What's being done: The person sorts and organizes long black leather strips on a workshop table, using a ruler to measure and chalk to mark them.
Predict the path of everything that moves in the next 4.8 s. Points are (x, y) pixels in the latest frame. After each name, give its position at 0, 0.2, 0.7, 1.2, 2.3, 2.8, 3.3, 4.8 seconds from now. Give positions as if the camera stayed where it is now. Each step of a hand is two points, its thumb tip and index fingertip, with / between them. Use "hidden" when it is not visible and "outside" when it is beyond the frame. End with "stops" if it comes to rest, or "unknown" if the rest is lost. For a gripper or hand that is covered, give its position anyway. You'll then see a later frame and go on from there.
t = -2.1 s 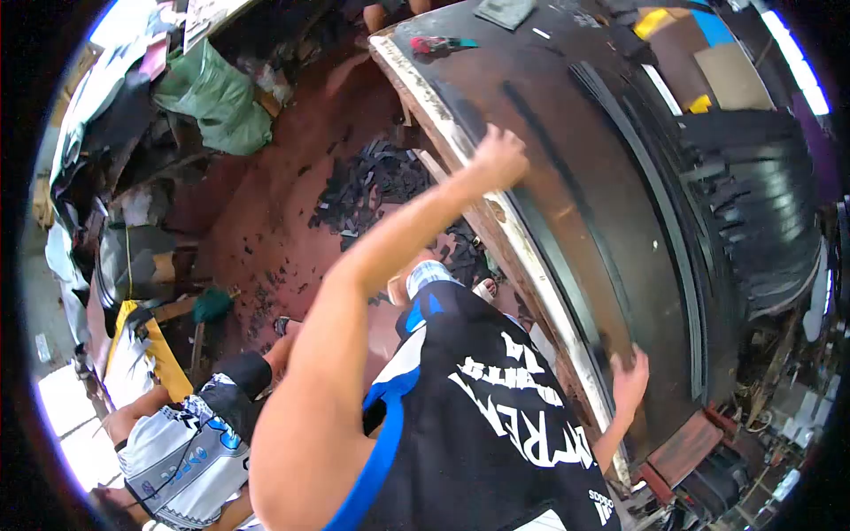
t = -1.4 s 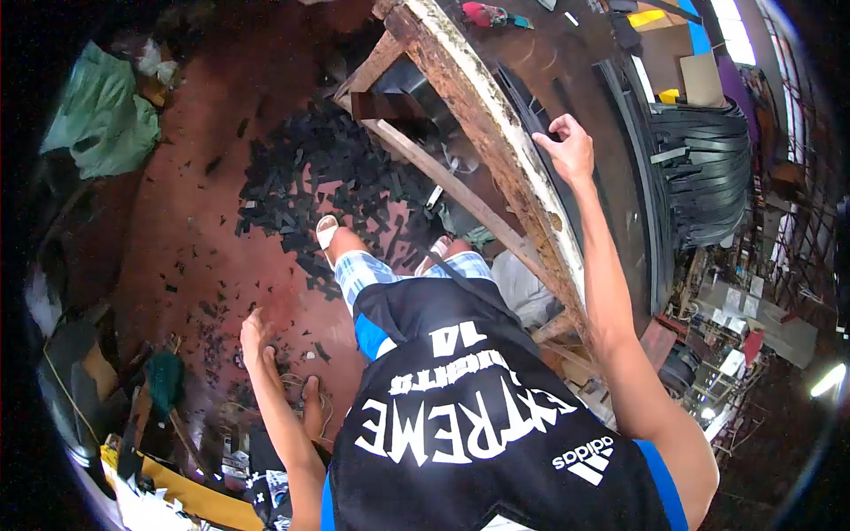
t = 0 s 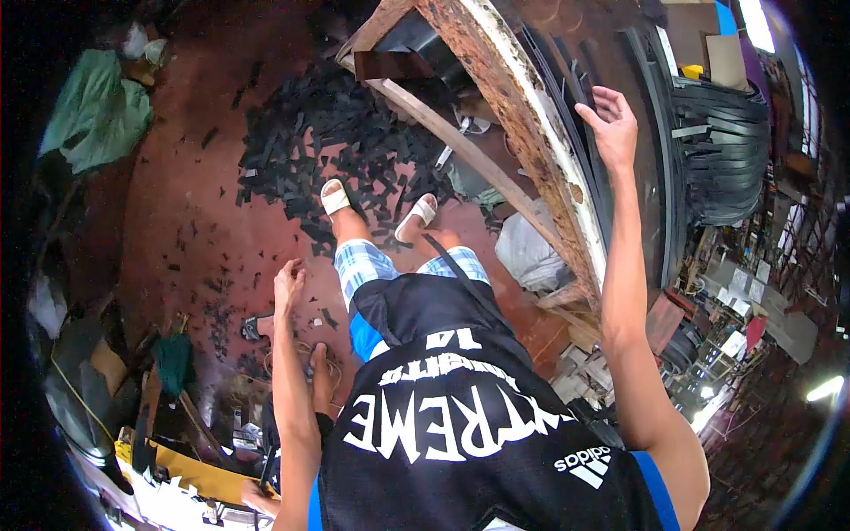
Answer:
stack of black leather strips: (595, 179) (600, 180) (604, 184) (601, 184) (646, 200) (649, 198) (624, 167) (650, 193)
left hand: (302, 270)/(299, 259) (302, 272)/(298, 262) (313, 280)/(311, 273) (310, 270)/(308, 262) (517, 15)/(516, 10) (569, 88)/(559, 81) (561, 86)/(559, 83) (584, 92)/(586, 97)
right hand: (578, 105)/(594, 89) (585, 105)/(598, 88) (595, 104)/(607, 86) (585, 106)/(595, 89) (590, 109)/(595, 92) (601, 107)/(594, 96) (594, 106)/(591, 92) (603, 113)/(603, 98)

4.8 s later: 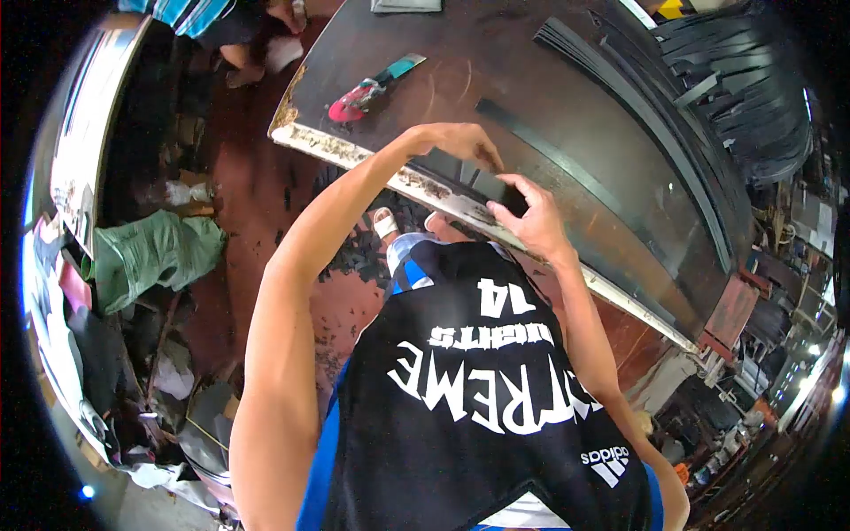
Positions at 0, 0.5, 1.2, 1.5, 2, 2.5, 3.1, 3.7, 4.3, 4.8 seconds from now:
stack of black leather strips: (584, 259) (557, 252) (540, 252) (546, 253) (546, 245) (528, 230) (545, 230) (558, 233) stops
long black leather strip: hidden (600, 232) (594, 206) (551, 197) (566, 212) (585, 207) (561, 199) stops
long black leather strip: hidden hidden hidden hidden hidden hidden hidden (580, 228) (588, 229) (627, 236)
left hand: (484, 177)/(499, 170) (513, 155)/(514, 152) (480, 110)/(472, 113) (337, 59)/(329, 65) (379, 93)/(375, 94) (453, 115)/(465, 112) (457, 100)/(469, 100) (464, 124)/(474, 125) (458, 127)/(464, 120) (425, 83)/(423, 79)
right hand: (493, 207)/(499, 179) (482, 207)/(489, 179) (484, 203)/(483, 177) (476, 202)/(479, 178) (478, 203)/(483, 179) (475, 206)/(485, 178) (487, 214)/(504, 188) (508, 192)/(520, 173) (488, 174)/(503, 155) (640, 255)/(647, 243)

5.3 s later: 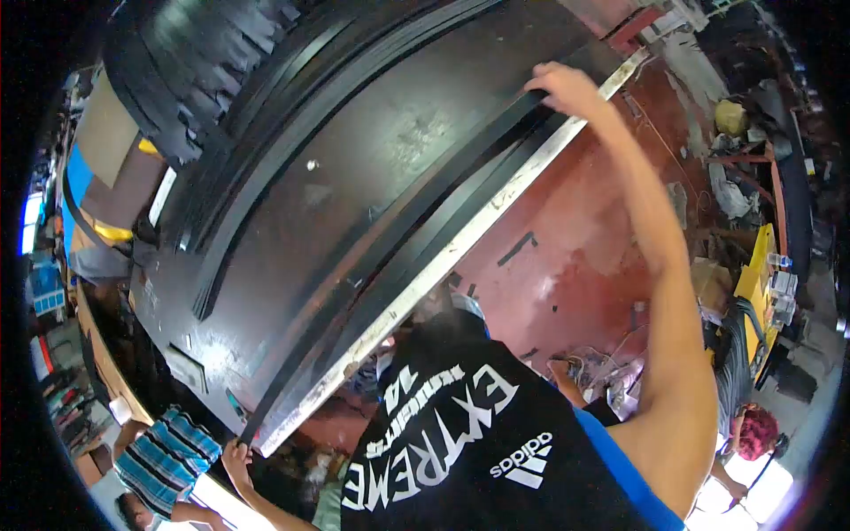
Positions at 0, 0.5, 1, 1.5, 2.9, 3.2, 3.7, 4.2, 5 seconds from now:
stack of black leather strips: (432, 242) (432, 242) (432, 242) (424, 248) (459, 220) (459, 211) (420, 249) (434, 246) (421, 252)
long black leather strip: (398, 232) (403, 255) (405, 255) (421, 244) hidden hidden hidden (441, 214) (420, 248)
left hand: (240, 447)/(240, 440) (271, 438)/(271, 434) (277, 419)/(271, 410) (337, 357)/(321, 338) (337, 360)/(327, 343) stops
right hand: (549, 100)/(532, 88) (581, 99)/(564, 85) (561, 100)/(542, 91) (552, 114)/(532, 101) (570, 128)/(551, 114) (575, 126)/(555, 114) (549, 149)/(533, 135) (530, 110)/(519, 96) (554, 144)/(542, 128)

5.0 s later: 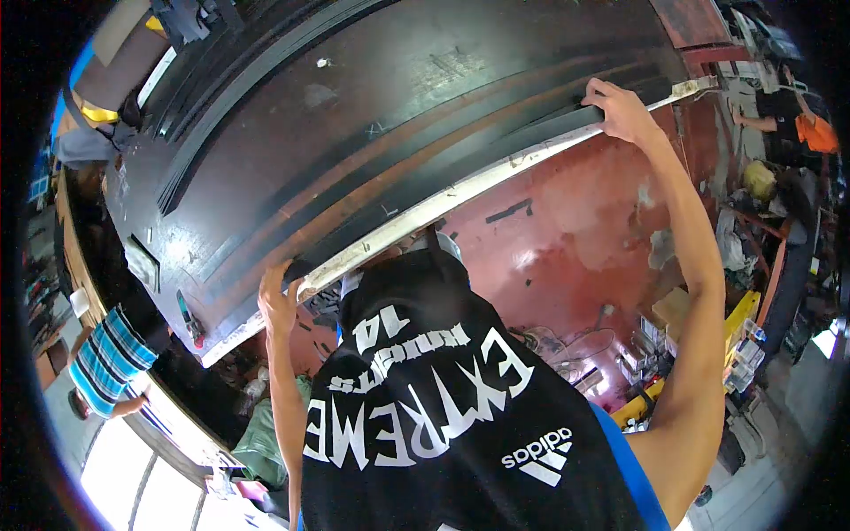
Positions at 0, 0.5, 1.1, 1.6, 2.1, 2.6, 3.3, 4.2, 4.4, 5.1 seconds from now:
stack of black leather strips: (418, 189) (422, 173) (430, 186) (432, 177) (446, 171) (444, 165) (460, 142) (592, 99) (598, 91) (599, 91)
long black leather strip: (418, 183) (449, 151) (445, 161) (452, 161) hidden hidden hidden hidden hidden hidden
left hand: (299, 281)/(289, 263) (296, 279)/(288, 262) (297, 281)/(288, 262) (297, 281)/(288, 261) (296, 282)/(288, 263) (297, 283)/(288, 264) (311, 273)/(302, 249) (650, 98)/(655, 88) (651, 97)/(654, 88) (639, 99)/(645, 91)
right hand: (597, 124)/(590, 104) (619, 82)/(617, 53) (588, 94)/(582, 78) (631, 93)/(618, 70) (612, 109)/(599, 97) (605, 105)/(600, 99) (621, 110)/(613, 92) (668, 131)/(667, 126) (679, 103)/(677, 99) (676, 90)/(672, 88)

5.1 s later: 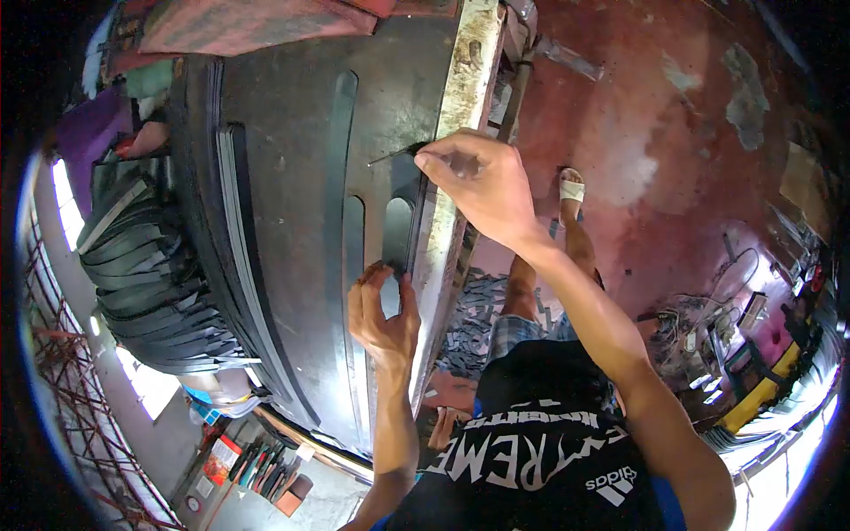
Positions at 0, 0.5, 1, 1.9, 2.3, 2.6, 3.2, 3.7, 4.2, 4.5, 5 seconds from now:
stack of black leather strips: (398, 259) (397, 238) (395, 231) (377, 227) (375, 224) (367, 218) (368, 193) (395, 162) (379, 409) (381, 438) (383, 390)
left hand: (400, 277)/(387, 269) (409, 241)/(391, 231) (409, 238)/(388, 230) (419, 211)/(379, 189) (417, 205)/(370, 177) (417, 189)/(367, 167) (422, 176)/(396, 175) (423, 170)/(389, 159) (450, 359)/(426, 355) (489, 433)/(484, 426) (449, 457)/(441, 453)
right hand: (424, 161)/(424, 154) (427, 159)/(427, 155) (436, 159)/(433, 147) (551, 149)/(548, 143) (563, 162)/(560, 158) (579, 174)/(577, 168) (598, 205)/(596, 198) (638, 221)/(638, 210) (521, 313)/(509, 304) (391, 372)/(364, 372) (399, 347)/(372, 340)

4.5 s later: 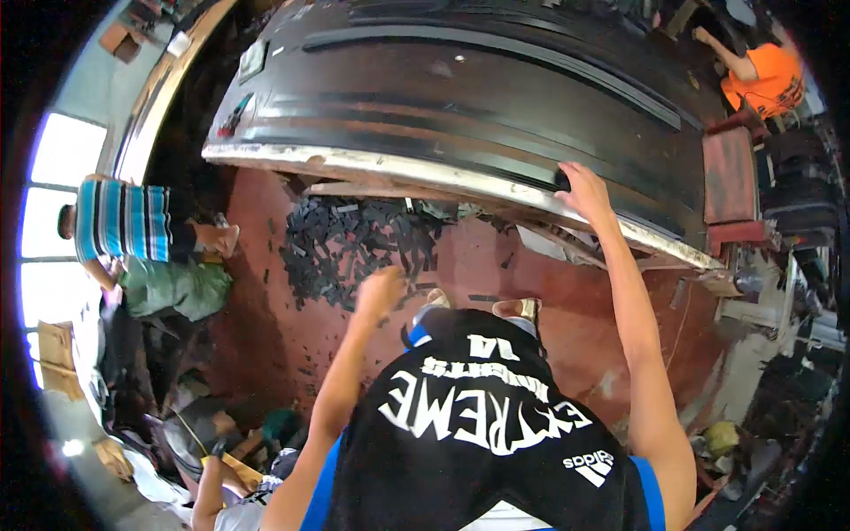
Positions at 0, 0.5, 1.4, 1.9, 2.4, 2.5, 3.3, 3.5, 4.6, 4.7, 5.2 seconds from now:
red-handled knife with teal blade: (235, 117) (235, 117) (235, 117) (235, 117) (235, 117) (235, 117) (235, 117) (235, 117) (236, 114) (228, 114) (202, 205)
stack of black leather strips: (418, 146) (408, 146) (349, 143) (261, 135) stops
left hand: (402, 283)/(403, 274) (326, 235)/(328, 223) (298, 138)/(303, 132) (258, 171)/(260, 155) (266, 287)/(269, 282) (272, 288)/(275, 285) (252, 251)/(255, 249) (251, 246)/(253, 243) (231, 127)/(228, 112) (225, 125)/(221, 112) (201, 209)/(203, 210)
right hand: (561, 189)/(563, 165) (555, 192)/(561, 171) (494, 177)/(494, 158) (259, 128)/(267, 113) (260, 142)/(271, 127) (259, 141)/(271, 127) (260, 142)/(268, 127) (260, 142)/(268, 127) (259, 141)/(257, 133) stops

